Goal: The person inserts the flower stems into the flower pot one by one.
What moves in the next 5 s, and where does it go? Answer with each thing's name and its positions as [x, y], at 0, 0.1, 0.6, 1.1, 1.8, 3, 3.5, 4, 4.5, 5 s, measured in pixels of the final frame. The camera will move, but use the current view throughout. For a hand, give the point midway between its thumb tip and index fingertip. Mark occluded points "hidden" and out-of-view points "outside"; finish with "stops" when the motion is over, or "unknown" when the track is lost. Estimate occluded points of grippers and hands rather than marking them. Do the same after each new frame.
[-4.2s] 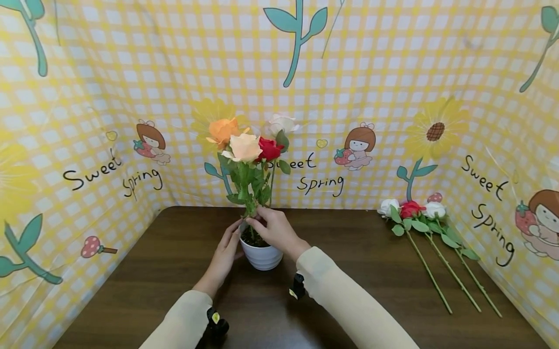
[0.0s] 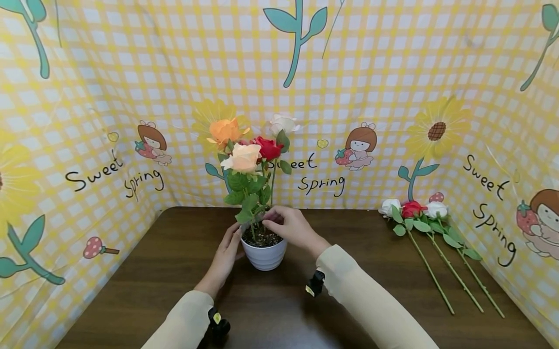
white rose: [415, 245] [415, 245] [415, 245] [415, 245] [415, 245] [415, 246] [414, 246] [412, 239] [406, 222] [389, 202]
right hand: [255, 220] [259, 219] [289, 216] [320, 219] [369, 224] [409, 259] [409, 263] [405, 256] [394, 241] [378, 226]

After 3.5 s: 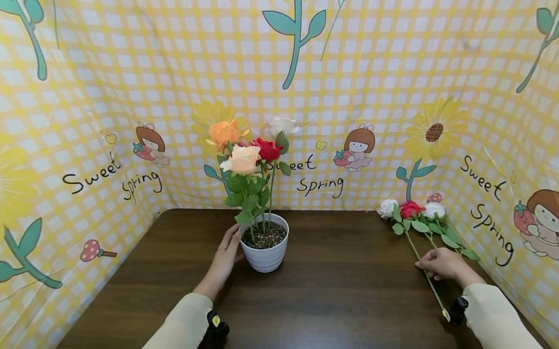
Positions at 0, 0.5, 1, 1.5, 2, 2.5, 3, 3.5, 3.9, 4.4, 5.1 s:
white rose: [413, 246] [411, 239] [405, 223] [388, 203] [361, 186] [335, 174] [317, 161] [299, 151] [289, 160] [283, 166] [278, 168]
right hand: [408, 263] [404, 257] [393, 242] [377, 227] [351, 216] [323, 208] [303, 197] [284, 188] [275, 192] [271, 195] [268, 197]

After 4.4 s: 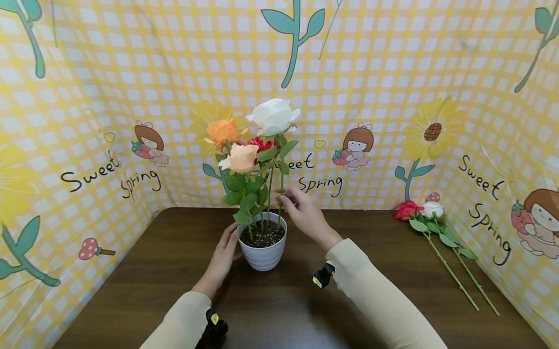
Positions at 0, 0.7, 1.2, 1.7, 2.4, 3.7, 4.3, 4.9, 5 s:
white rose: [281, 165] [277, 167] [272, 172] stops
right hand: [269, 194] [267, 196] [264, 202] [265, 206] [264, 208] [265, 209] [265, 206] [280, 211] [285, 213]

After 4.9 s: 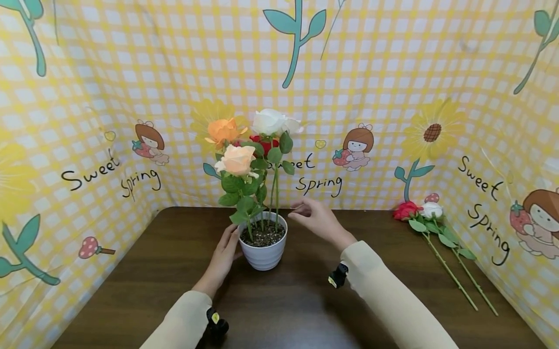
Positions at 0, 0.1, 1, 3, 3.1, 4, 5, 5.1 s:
red rose: [435, 251] [435, 251] [435, 251] hidden hidden [408, 222] [362, 187] [356, 185]
right hand: [280, 211] [286, 213] [354, 232] unknown

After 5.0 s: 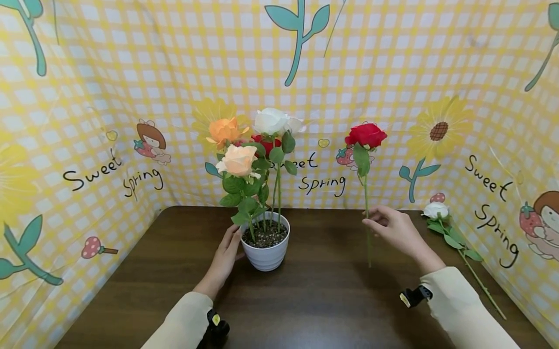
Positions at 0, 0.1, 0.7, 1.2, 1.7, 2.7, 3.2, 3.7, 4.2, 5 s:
red rose: [366, 188] [360, 186] [326, 174] [298, 164] [281, 158] [268, 174] [265, 177] [262, 178] [262, 185] [266, 182]
right hand: [354, 219] [349, 218] [314, 212] [287, 206] [267, 200] [256, 207] [255, 211] [254, 212] [256, 217] [257, 218]

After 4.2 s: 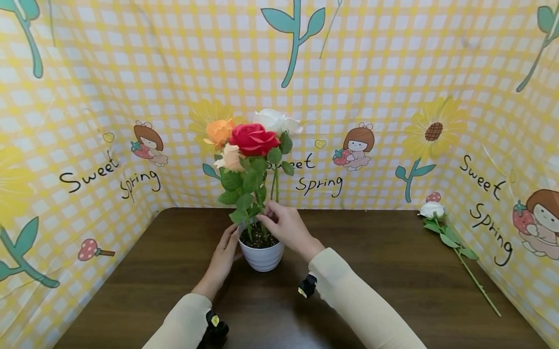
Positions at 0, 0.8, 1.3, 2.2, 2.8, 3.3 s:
right hand: [253, 218] [255, 219] [251, 220] [263, 216] [308, 223] [364, 225]

